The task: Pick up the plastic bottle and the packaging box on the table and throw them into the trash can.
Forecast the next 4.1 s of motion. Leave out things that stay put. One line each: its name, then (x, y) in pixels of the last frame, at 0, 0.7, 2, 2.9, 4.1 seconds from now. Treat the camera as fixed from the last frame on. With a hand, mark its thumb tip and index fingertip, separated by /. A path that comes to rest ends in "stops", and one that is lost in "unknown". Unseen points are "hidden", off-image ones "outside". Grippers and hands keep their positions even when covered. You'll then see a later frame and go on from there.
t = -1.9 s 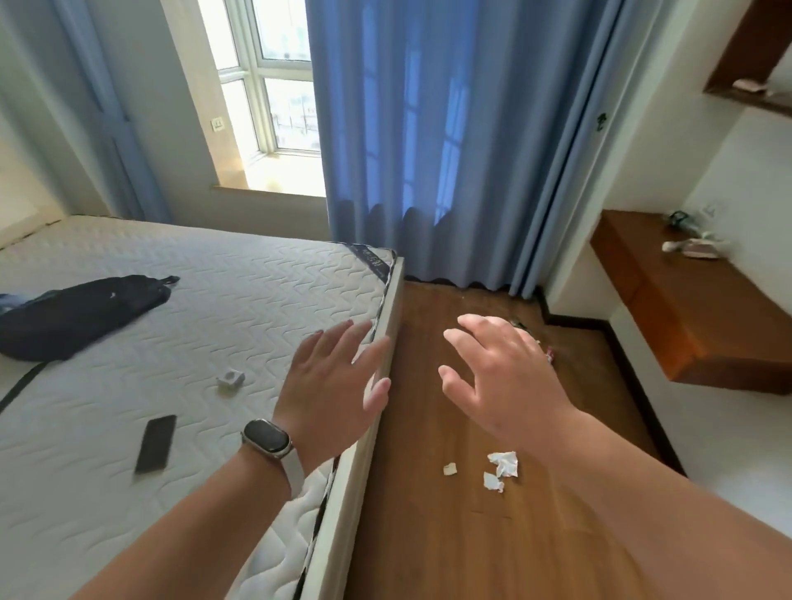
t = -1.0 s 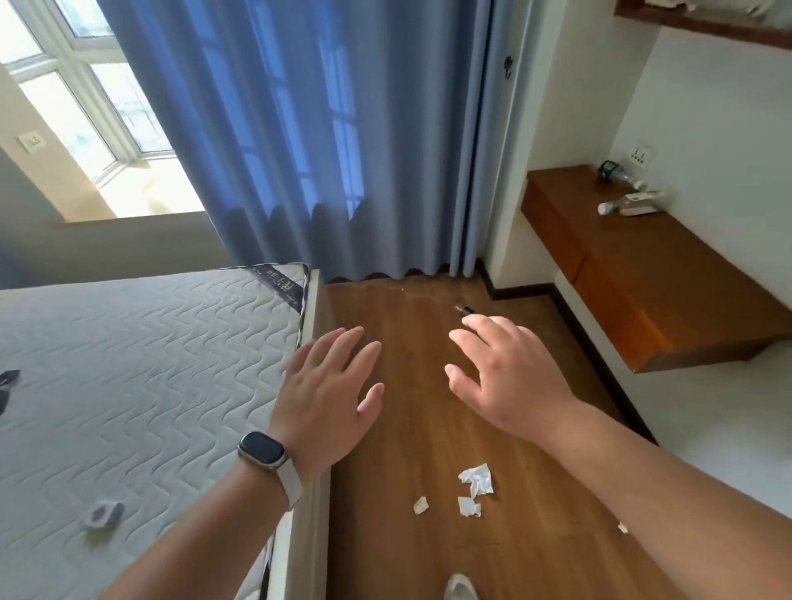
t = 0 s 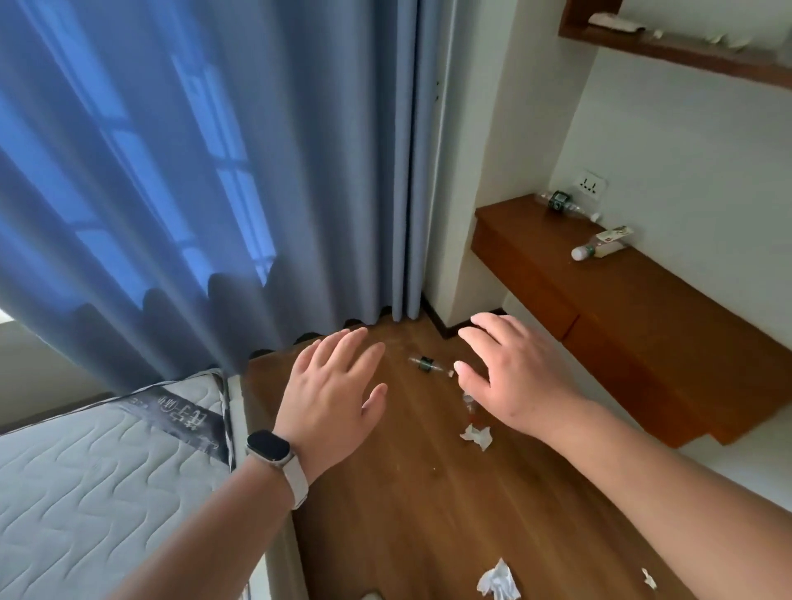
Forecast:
clear water bottle with green label: (566, 204) (566, 204) (566, 204) (568, 202) (584, 201)
box-shaped clear drink bottle with colorful label: (604, 244) (604, 244) (604, 244) (607, 241) (619, 235)
left hand: (381, 386)/(377, 351) (429, 269)/(432, 243) (564, 184)/(575, 174) (561, 203)/(571, 192) (573, 200)/(579, 191)
right hand: (461, 363)/(468, 340) (482, 261)/(488, 251) (598, 195)/(608, 195) (598, 225)/(624, 235) (606, 219)/(627, 232)

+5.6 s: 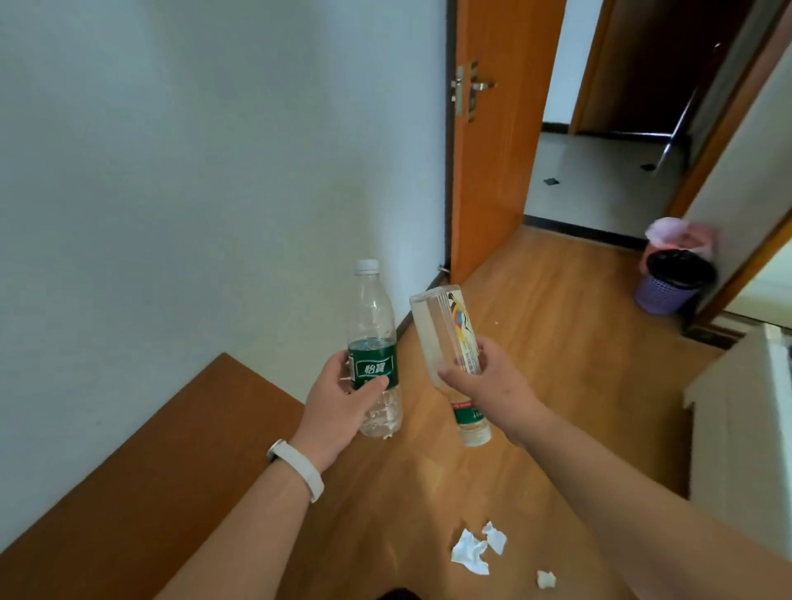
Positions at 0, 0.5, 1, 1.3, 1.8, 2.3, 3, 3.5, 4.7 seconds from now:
clear water bottle with green label: (372, 353) (405, 265) (408, 201) (421, 186) (491, 147) (560, 117) (597, 94) (628, 95) (716, 80)
box-shaped clear drink bottle with colorful label: (450, 355) (480, 290) (480, 234) (499, 210) (548, 178) (610, 157) (636, 118) (660, 120) (746, 110)
left hand: (386, 376)/(367, 349) (415, 290)/(407, 274) (419, 231)/(417, 218) (429, 215)/(429, 203) (493, 170)/(490, 166) (558, 142)/(557, 138) (594, 117)/(594, 113) (623, 117)/(625, 113) (706, 98)/(706, 98)
right hand: (437, 370)/(457, 342) (467, 297)/(492, 285) (467, 238)/(496, 232) (488, 214)/(516, 210) (538, 179)/(561, 180) (599, 158)/(620, 161) (624, 120)/(645, 124) (652, 120)/(669, 126) (738, 109)/(750, 117)

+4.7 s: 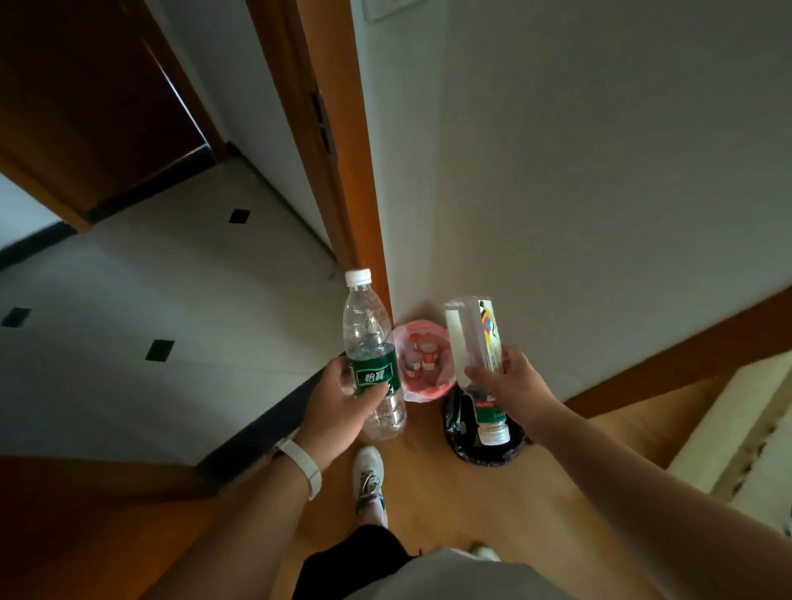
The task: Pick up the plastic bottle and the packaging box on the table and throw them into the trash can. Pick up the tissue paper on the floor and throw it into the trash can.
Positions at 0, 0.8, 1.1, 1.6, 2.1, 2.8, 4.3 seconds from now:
clear water bottle with green label: (372, 359) (406, 301) (413, 325) (415, 341) (418, 343) (418, 343) hidden
box-shaped clear drink bottle with colorful label: (476, 360) (453, 330) (448, 338) (435, 347) (429, 360) hidden hidden
left hand: (387, 388)/(369, 364) (412, 328)/(403, 312) (416, 346)/(409, 335) (417, 365)/(413, 353) (407, 358)/(411, 344) (395, 324)/(404, 309) outside
right hand: (465, 371)/(486, 357) (441, 337)/(460, 333) (436, 342)/(453, 341) (423, 357)/(443, 348) (433, 359)/(442, 348) (425, 326)/(439, 321) outside

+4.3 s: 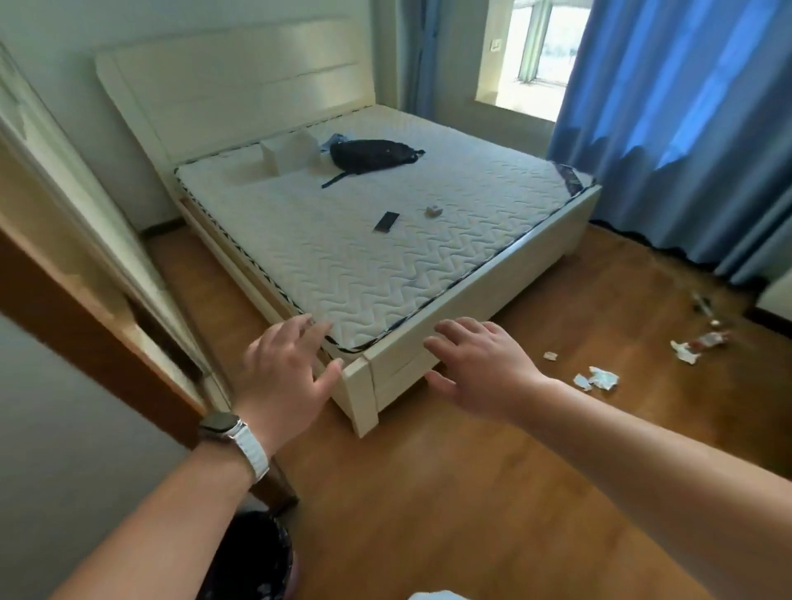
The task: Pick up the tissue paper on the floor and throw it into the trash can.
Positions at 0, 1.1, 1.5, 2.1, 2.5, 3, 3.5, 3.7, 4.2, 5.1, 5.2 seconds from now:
small cream tissue scrap: (551, 356) (551, 356) (551, 356) (551, 356) (551, 356) (551, 356) (551, 356) (551, 356) (556, 361) (577, 362) (585, 359)
small white tissue piece: (582, 382) (582, 382) (582, 382) (582, 382) (582, 382) (582, 382) (582, 382) (582, 382) (582, 383) (609, 387) (616, 385)
left hand: (338, 360)/(328, 327) (531, 233)/(543, 216) (570, 226)/(584, 212) (654, 225)/(663, 214) (663, 237)/(671, 230) (608, 299)/(613, 295) (571, 342)/(574, 341) (560, 349)/(563, 349) (557, 359)/(562, 357) (580, 359)/(580, 358) (588, 356)/(589, 355)
right hand: (425, 374)/(428, 346) (586, 256)/(601, 258) (627, 252)/(643, 254) (714, 241)/(719, 245) (718, 245)/(721, 249) (665, 300)/(665, 311) (605, 360)/(608, 363) (594, 370)/(597, 371) (583, 390)/(585, 385) (612, 385)/(610, 385) (620, 383)/(618, 383)

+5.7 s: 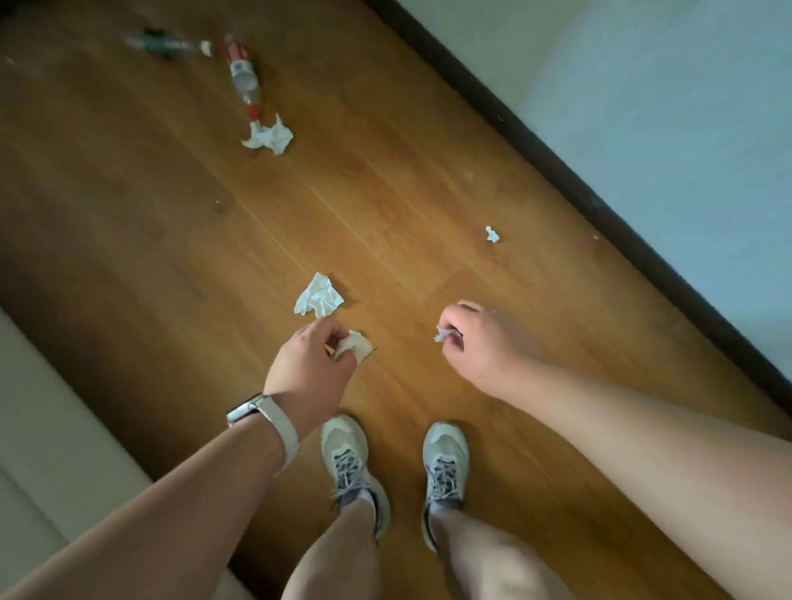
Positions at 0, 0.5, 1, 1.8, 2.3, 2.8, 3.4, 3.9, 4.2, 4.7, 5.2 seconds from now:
small cream tissue scrap: (354, 345) (638, 410) hidden hidden hidden hidden outside outside outside outside outside
small white tissue piece: (445, 334) (789, 487) hidden hidden hidden hidden hidden outside outside outside hidden
left hand: (349, 348)/(349, 339) (643, 407)/(643, 385) unknown
right hand: (451, 331)/(445, 330) outside/(785, 472) unknown

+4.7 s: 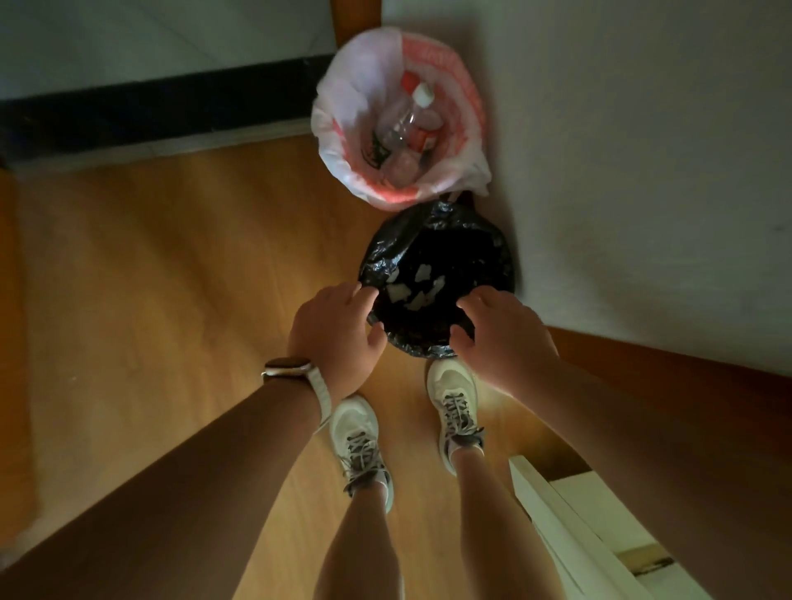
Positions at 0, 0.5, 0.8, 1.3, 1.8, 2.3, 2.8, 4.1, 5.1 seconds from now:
left hand: (377, 326)/(369, 295) (223, 390)/(201, 265) unknown
right hand: (453, 322)/(460, 301) (402, 390)/(424, 301) unknown

